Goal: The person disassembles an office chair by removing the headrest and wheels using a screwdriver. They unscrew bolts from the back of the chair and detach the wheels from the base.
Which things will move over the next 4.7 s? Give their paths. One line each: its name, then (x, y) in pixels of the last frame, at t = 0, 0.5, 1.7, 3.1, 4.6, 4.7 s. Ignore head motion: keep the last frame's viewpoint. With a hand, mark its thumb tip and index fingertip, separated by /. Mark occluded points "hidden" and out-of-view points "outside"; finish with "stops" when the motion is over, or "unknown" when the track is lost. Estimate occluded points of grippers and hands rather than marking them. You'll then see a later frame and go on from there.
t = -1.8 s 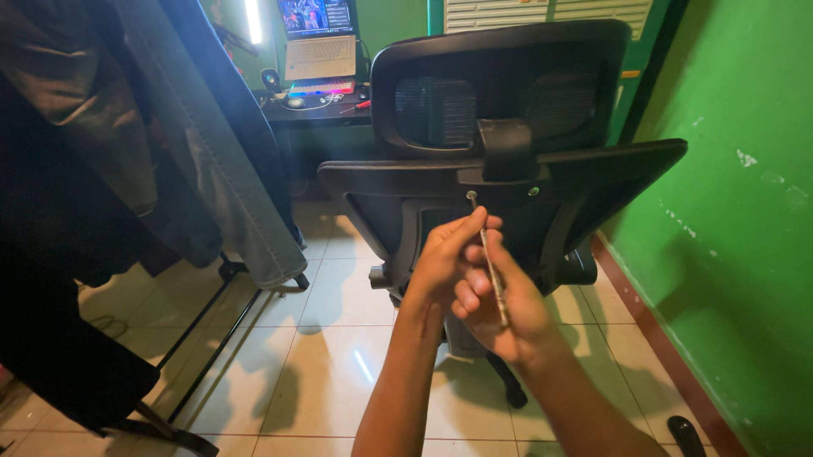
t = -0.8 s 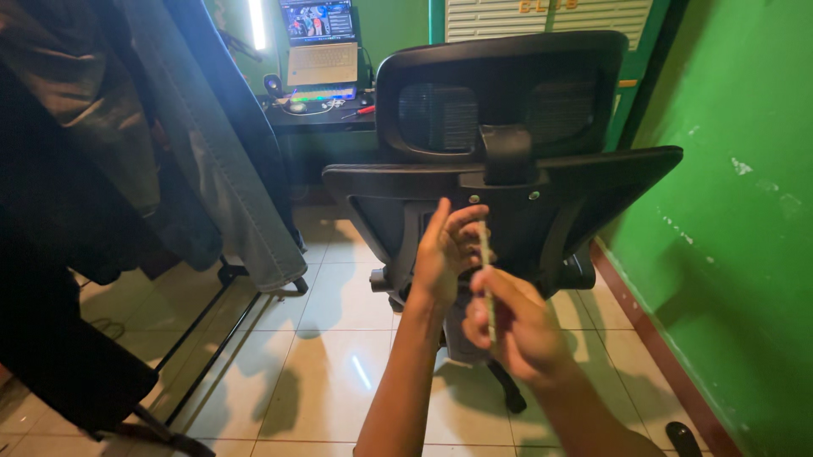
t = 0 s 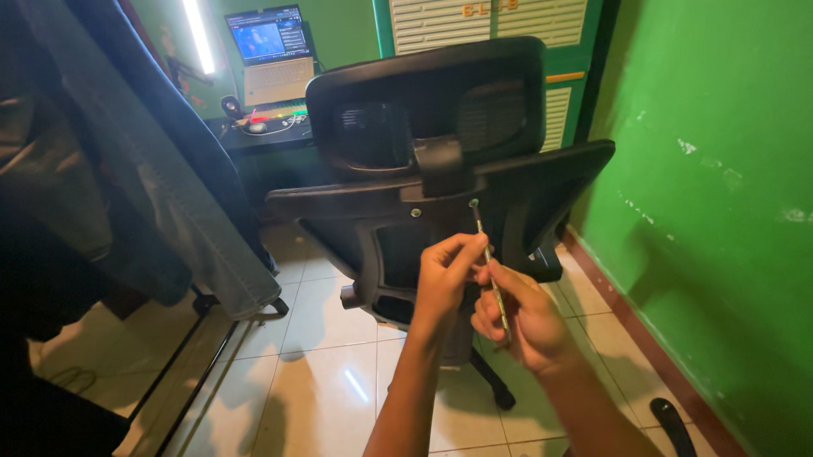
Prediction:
metal hex key: (492, 273) (491, 277) (502, 267) (506, 267) (454, 277) (452, 276)
left hand: (481, 239)/(489, 251) (477, 240)/(487, 252) (482, 232)/(494, 246) (473, 226)/(500, 224) (430, 239)/(446, 241) (429, 238)/(445, 239)
right hand: (501, 263)/(486, 280) (498, 264)/(485, 282) (511, 256)/(498, 269) (512, 250)/(499, 262) (460, 263)/(442, 277) (459, 261)/(440, 275)

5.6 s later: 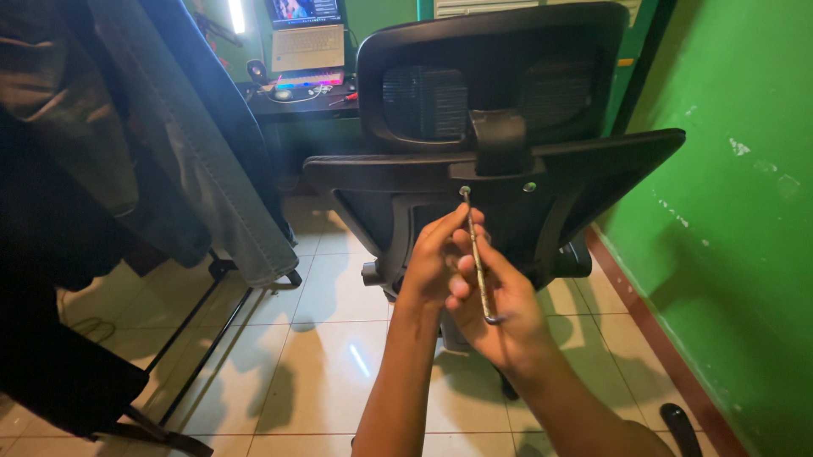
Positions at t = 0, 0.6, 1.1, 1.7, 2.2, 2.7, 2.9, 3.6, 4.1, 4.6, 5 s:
metal hex key: (478, 260) (488, 271) (489, 261) (512, 276) (497, 292) (481, 285) (480, 288) (480, 290) (481, 274) (495, 272) (547, 234)
silver bolt: (465, 192) (464, 194) (468, 190) hidden hidden (462, 204) (461, 207) (458, 202) (460, 221) (459, 245) (463, 218)
right hand: (488, 241)/(469, 235) (491, 235)/(466, 243) (491, 235)/(468, 238) (511, 237)/(481, 249) (507, 254)/(467, 271) (482, 267)/(467, 281) (480, 267)/(465, 280) (478, 265)/(464, 279) (479, 289)/(468, 296) (505, 287)/(491, 296) (506, 215)/(522, 202)

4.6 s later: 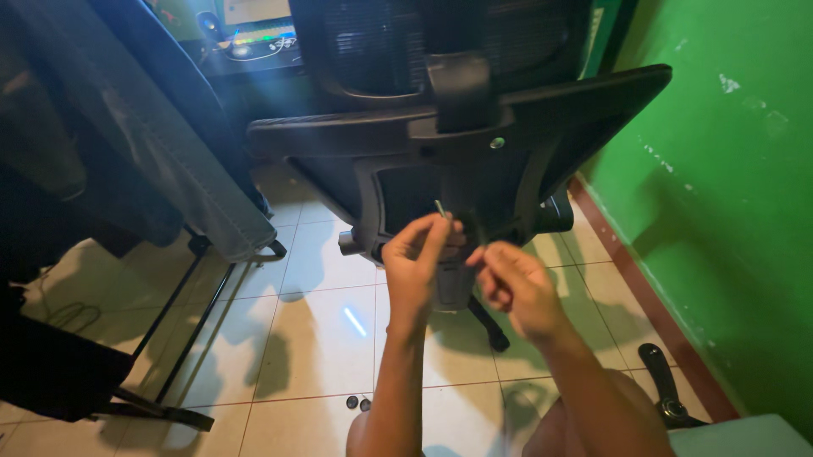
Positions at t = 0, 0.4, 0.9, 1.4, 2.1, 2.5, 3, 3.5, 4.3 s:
metal hex key: (481, 236) (535, 193) (532, 201) (564, 182) (538, 204) (537, 208) (522, 212) (530, 203) (534, 198)
silver bolt: (441, 209) (443, 180) (432, 176) (456, 176) (448, 179) (438, 171) stops
left hand: (445, 221)/(452, 212) (448, 198)/(452, 190) (441, 192)/(444, 185) (467, 194)/(467, 184) (459, 192)/(456, 185) (444, 186)/(450, 180) (450, 184)/(453, 178) (446, 181)/(454, 177) (443, 178)/(455, 171)
right hand: (493, 251)/(478, 261) (490, 174)/(508, 159) (491, 166)/(506, 149) (499, 158)/(516, 130) (497, 163)/(506, 149) (497, 162)/(509, 147) (495, 165)/(505, 145) (490, 164)/(507, 144) (488, 159)/(505, 145)

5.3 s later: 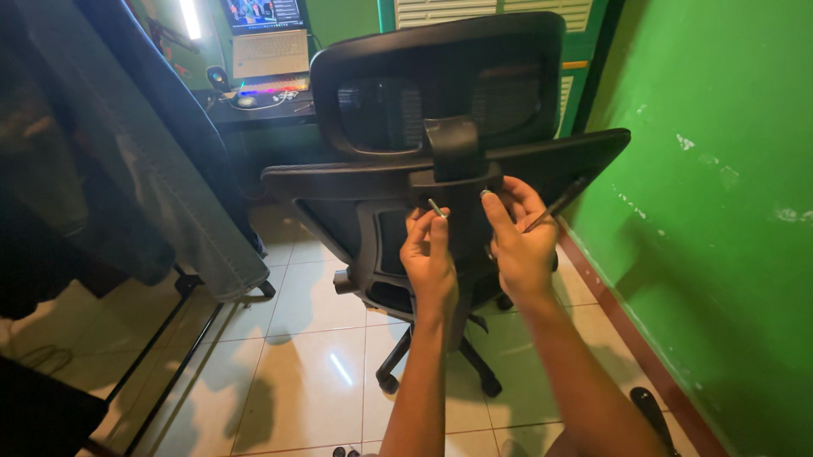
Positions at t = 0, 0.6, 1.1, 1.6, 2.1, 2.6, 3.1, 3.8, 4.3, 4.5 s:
metal hex key: (549, 212) (541, 210) (551, 196) (601, 293) (571, 431) (555, 423) (565, 423) (554, 428) (535, 421) (533, 414)
black mesh headrest: (438, 91) (433, 85) (432, 75) (470, 153) (446, 323) (440, 360) (465, 355) (463, 360) (453, 381) (468, 378)
silver bolt: (436, 208) (438, 209) (446, 210) (477, 302) (472, 445) (466, 455) (461, 440) hidden hidden hidden
left hand: (443, 218)/(451, 214) (449, 222)/(451, 214) (458, 220)/(455, 213) (486, 317)/(480, 308) outside/(482, 456) outside (457, 452)/(458, 454) (456, 443)/(439, 450) outside/(455, 435) outside/(466, 437)
right hand: (489, 198)/(499, 182) (480, 199)/(503, 165) (483, 189)/(486, 159) (525, 286)/(527, 247) (513, 415)/(506, 382) (507, 420)/(495, 396) (520, 422)/(510, 402) (510, 430)/(503, 411) (504, 434)/(496, 420) (510, 429)/(502, 415)

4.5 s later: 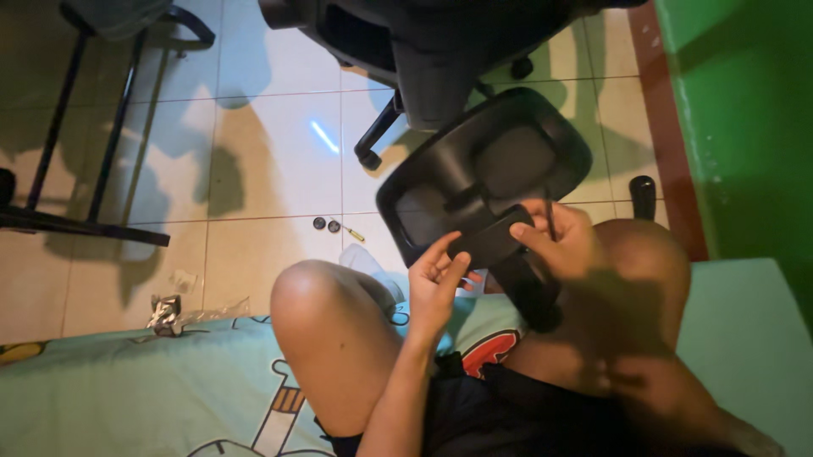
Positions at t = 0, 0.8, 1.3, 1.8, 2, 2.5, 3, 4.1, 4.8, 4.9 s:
metal hex key: (550, 216) outside (644, 173) (612, 219) (609, 225) (606, 230) (647, 202) (653, 15) (598, 65) (583, 70)
black mesh headrest: (483, 175) (723, 99) (619, 129) (589, 182) (586, 185) (581, 189) (587, 181) (610, 165) stops
black office chair: (445, 36) (445, 36) (445, 36) (445, 36) (445, 36) (445, 36) (445, 36) outside outside outside
left hand: (466, 257)/(462, 233) (687, 191)/(695, 159) (580, 180)/(574, 168) (577, 225)/(574, 215) (580, 227)/(577, 217) (579, 233)/(577, 223) (570, 228)/(562, 215) (541, 118)/(530, 85) (524, 107)/(504, 83) (522, 104)/(497, 81)
right hand: (518, 230)/(511, 215) (766, 197)/(773, 168) (630, 176)/(633, 166) (604, 227)/(601, 223) (601, 232)/(600, 226) (598, 236)/(599, 229) (640, 204)/(634, 198) (636, 32)/outside (583, 62)/(570, 46) (569, 75)/(553, 56)

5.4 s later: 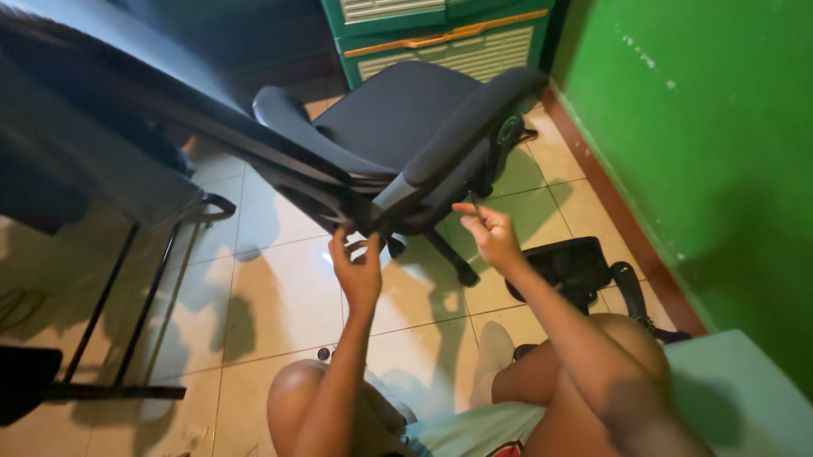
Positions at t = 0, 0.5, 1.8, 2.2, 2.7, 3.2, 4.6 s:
metal hex key: (478, 211) (460, 205) (405, 338) (410, 341) (416, 343) (411, 341) (410, 331)
black office chair: (368, 152) (373, 146) (412, 194) stops
small yellow screwdriver: (356, 361) (356, 361) (356, 361) (356, 361) (376, 348) (374, 335) (355, 315)
left hand: (377, 236)/(352, 221) (314, 224)/(294, 213) (330, 351)/(330, 354) (374, 378)/(375, 366) (391, 363)/(395, 359) (401, 352)/(404, 351) (375, 323)/(375, 325)
right hand: (465, 220)/(455, 210) (466, 210)/(455, 213) (395, 333)/(397, 333) (408, 344)/(412, 345) (414, 346)/(417, 345) (410, 345)/(413, 342) (399, 327)/(399, 330)

